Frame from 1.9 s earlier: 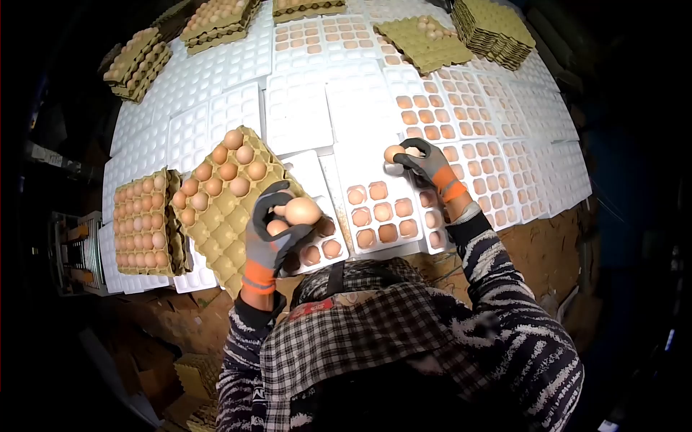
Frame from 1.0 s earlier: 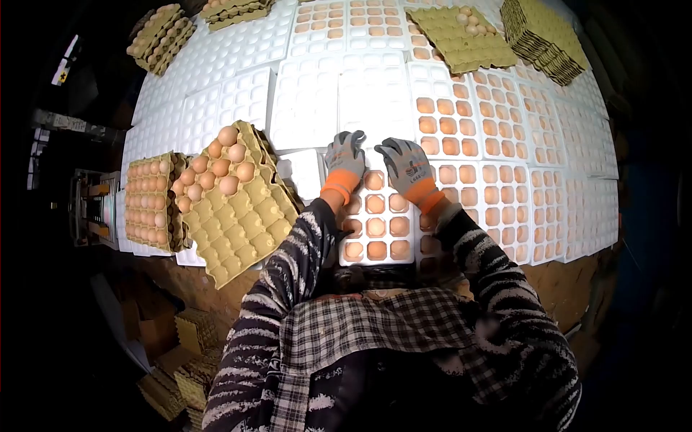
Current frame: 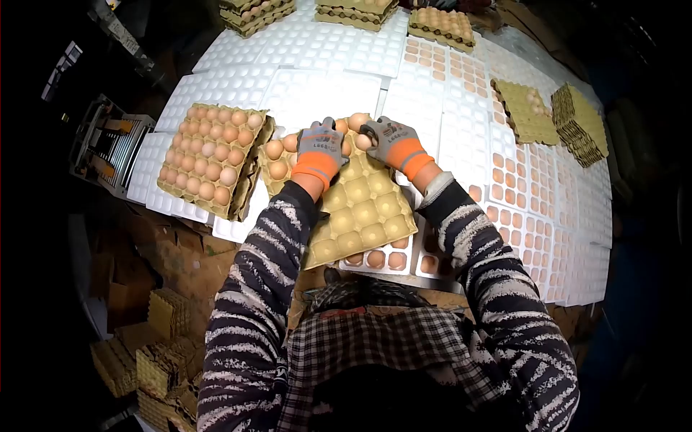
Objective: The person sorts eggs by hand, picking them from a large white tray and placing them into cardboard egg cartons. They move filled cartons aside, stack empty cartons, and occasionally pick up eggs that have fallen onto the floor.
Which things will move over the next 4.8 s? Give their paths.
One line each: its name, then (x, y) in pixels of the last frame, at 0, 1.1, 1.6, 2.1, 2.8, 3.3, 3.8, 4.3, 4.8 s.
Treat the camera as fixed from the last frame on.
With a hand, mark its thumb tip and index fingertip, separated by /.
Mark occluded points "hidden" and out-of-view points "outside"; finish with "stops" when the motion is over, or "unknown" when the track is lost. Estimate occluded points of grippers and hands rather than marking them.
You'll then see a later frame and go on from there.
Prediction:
handful of brown eggs: (337, 138) (419, 144) (459, 159) hidden hidden hidden hidden hidden hidden
handful of brown eggs: (364, 140) (491, 167) hidden hidden hidden hidden hidden hidden hidden
handful of brown eggs: hidden hidden hidden hidden (277, 169) (270, 150) (239, 158) (444, 134) (488, 134)
handful of brown eggs: hidden hidden hidden hidden (300, 162) (311, 131) (308, 129) (494, 151) hidden
left hand: (342, 157)/(336, 137) (417, 150)/(416, 140) (464, 157)/(461, 149) (472, 141)/(476, 131) (278, 178)/(271, 162) (270, 158)/(263, 138) (247, 172)/(242, 152) (447, 126)/(447, 125) (487, 140)/(489, 126)
right hand: (373, 147)/(374, 134) (496, 168)/(490, 169) (472, 171)/(469, 163) (478, 153)/(473, 143) (302, 171)/(297, 156) (312, 138)/(308, 118) (303, 121)/(303, 126) (498, 148)/(494, 151) (513, 148)/(513, 142)

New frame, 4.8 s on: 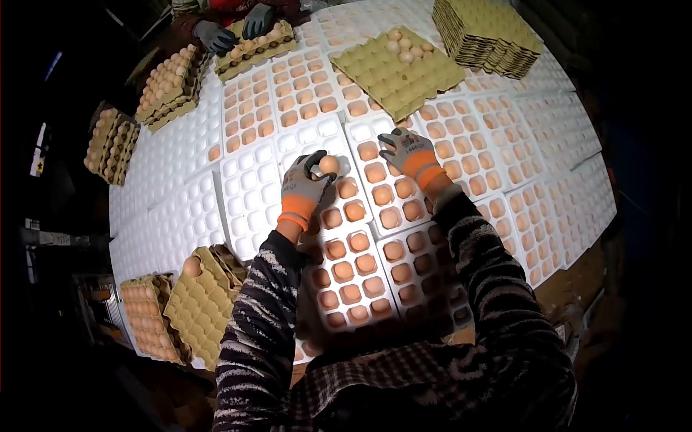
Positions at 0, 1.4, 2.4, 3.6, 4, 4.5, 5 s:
cardboard egg tray: (203, 306) (229, 313) (447, 198) stops
brown egg: (192, 266) (151, 302) (364, 372) hidden hidden hidden hidden
left hand: (328, 176)/(323, 154) (155, 312)/(140, 294) (334, 387)/(328, 368) unknown
right hand: (382, 147)/(382, 135) (265, 361)/(255, 356) (357, 379)/(355, 369) (431, 257)/(430, 255) (412, 244)/(419, 245) (380, 339)/(380, 328) (435, 381)/(424, 376)

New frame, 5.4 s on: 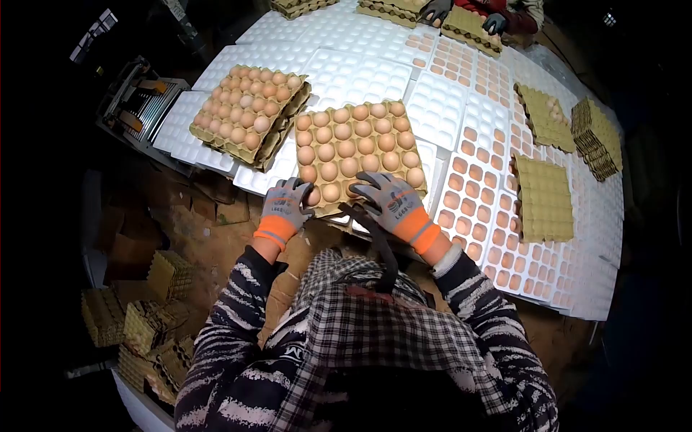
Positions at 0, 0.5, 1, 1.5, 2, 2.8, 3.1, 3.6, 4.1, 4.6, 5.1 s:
handful of brown eggs: (311, 197) (304, 173) (300, 149) (315, 134) hidden hidden hidden hidden hidden hidden hidden
handful of brown eggs: hidden (330, 190) (325, 153) (449, 153) hidden hidden hidden hidden hidden hidden hidden
handful of brown eggs: hidden hidden hidden hidden hidden hidden (379, 177) (369, 162) (347, 158) (429, 92) hidden
handful of brown eggs: hidden hidden hidden hidden hidden hidden hidden (397, 178) (391, 155) (468, 112) (464, 98)
left hand: (311, 212)/(308, 185) (304, 185)/(305, 163) (304, 164)/(304, 141) (323, 142)/(312, 118) (419, 117)/(425, 109) (429, 84)/(433, 82) (379, 192)/(380, 170) (369, 171)/(368, 151) (345, 177)/(350, 154) (428, 98)/(427, 85) (434, 81)/(435, 80)
right hand: (366, 204)/(356, 186) (332, 205)/(332, 182) (329, 167)/(329, 163) (451, 147)/(444, 156) (438, 126)/(436, 120) (463, 130)/(468, 116) (415, 194)/(411, 172) (398, 183)/(396, 168) (393, 160)/(396, 150) (465, 115)/(471, 111) (448, 90)/(448, 87)

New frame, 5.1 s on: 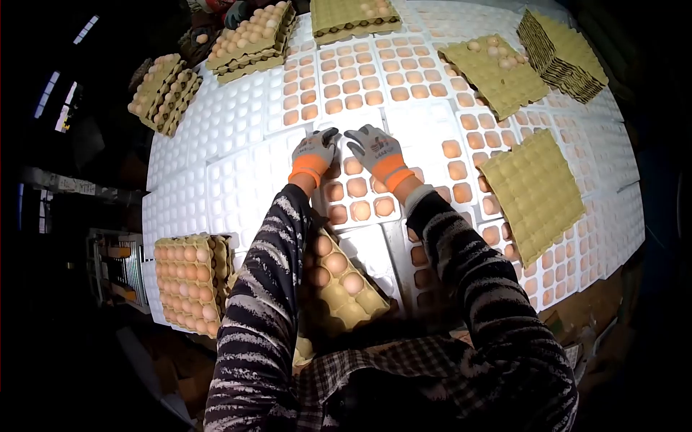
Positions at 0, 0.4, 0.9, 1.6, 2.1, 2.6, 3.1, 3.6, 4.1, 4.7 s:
handful of brown eggs: (377, 153) (365, 141) hidden hidden hidden hidden hidden hidden hidden hidden
handful of brown eggs: hidden hidden (286, 298) (285, 270) (261, 252) (358, 170) hidden hidden hidden hidden
handful of brown eggs: hidden hidden hidden (299, 260) (277, 252) (440, 164) hidden hidden hidden hidden
handful of brown eggs: hidden hidden hidden hidden hidden hidden hidden hidden (255, 299) (245, 323)
handful of brown eggs: hidden hidden hidden hidden hidden hidden hidden hidden (266, 293) (276, 311)
left hand: (332, 141)/(335, 133) (356, 140)/(360, 130) (286, 301)/(279, 276) (290, 280)/(280, 262) (265, 263)/(256, 242) (360, 172)/(363, 162) (414, 137)/(412, 119) (352, 120)/(353, 104) (258, 307)/(249, 290) (254, 326)/(247, 309)
right hand: (353, 147)/(352, 139) (371, 155)/(364, 139) (315, 226)/(304, 216) (304, 266)/(300, 258) (277, 255)/(277, 243) (440, 165)/(446, 157) (428, 142)/(428, 130) (439, 120)/(436, 105) (270, 295)/(263, 284) (280, 318)/(274, 308)

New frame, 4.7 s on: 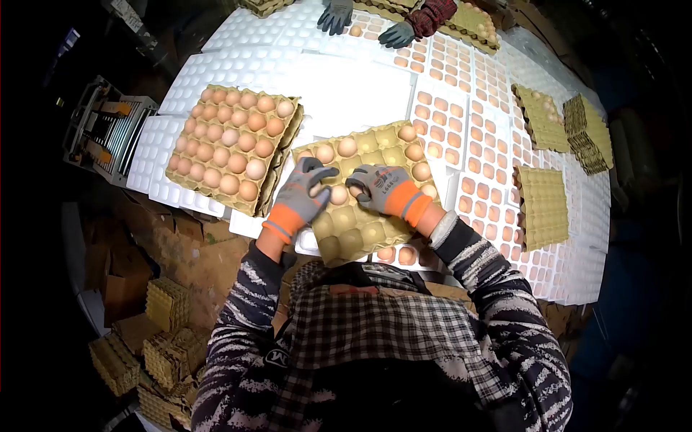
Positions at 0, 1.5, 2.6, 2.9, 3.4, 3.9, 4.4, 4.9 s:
handful of brown eggs: (319, 187) (450, 85) (510, 119) hidden hidden hidden hidden hidden
handful of brown eggs: (356, 189) (470, 90) hidden hidden hidden hidden hidden hidden
handful of brown eggs: hidden hidden hidden hidden (313, 154) (299, 157) (346, 132) (393, 103)
handful of brown eggs: hidden hidden hidden hidden (422, 150) (425, 172) (462, 186) (453, 123)
left hand: (333, 192)/(329, 173) (451, 90)/(450, 77) (509, 125)/(515, 115) (504, 132)/(518, 123) (312, 163)/(305, 141) (307, 158)/(306, 142) (353, 138)/(356, 121) (392, 106)/(388, 104)
right hand: (358, 197)/(355, 186) (468, 98)/(468, 90) (542, 117)/(545, 113) (538, 149)/(542, 145) (416, 155)/(420, 143) (431, 177)/(423, 165) (453, 198)/(446, 172) (458, 115)/(442, 116)

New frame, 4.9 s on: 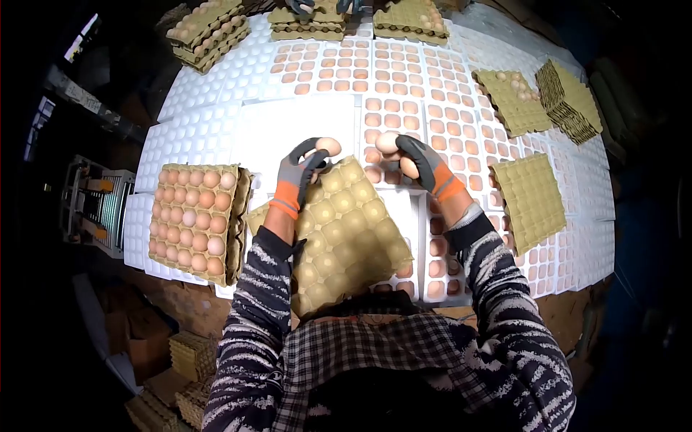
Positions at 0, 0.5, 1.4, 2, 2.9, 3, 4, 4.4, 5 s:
cardboard egg tray: (335, 238) (335, 238) (329, 231) (555, 209) (534, 196) stops
cardboard egg tray: hidden hidden hidden (334, 238) (334, 236) (333, 236) (422, 164) (445, 143) (445, 143)
handful of brown eggs: (325, 148) (303, 137) hidden hidden hidden hidden hidden hidden hidden
left hand: (322, 153)/(323, 149) (305, 131)/(298, 122) (256, 194)/(252, 175) (278, 271)/(260, 251) (294, 266)/(271, 251) (290, 265)/(269, 251) (379, 166)/(356, 146) (418, 169)/(410, 142) (406, 163)/(399, 148)
right hand: (398, 141)/(383, 145) (319, 143)/(315, 137) (386, 245)/(386, 216) (596, 227)/(598, 217) (509, 220)/(512, 198) (509, 220)/(511, 198) (458, 173)/(473, 155) (451, 168)/(453, 147) (425, 162)/(429, 157)

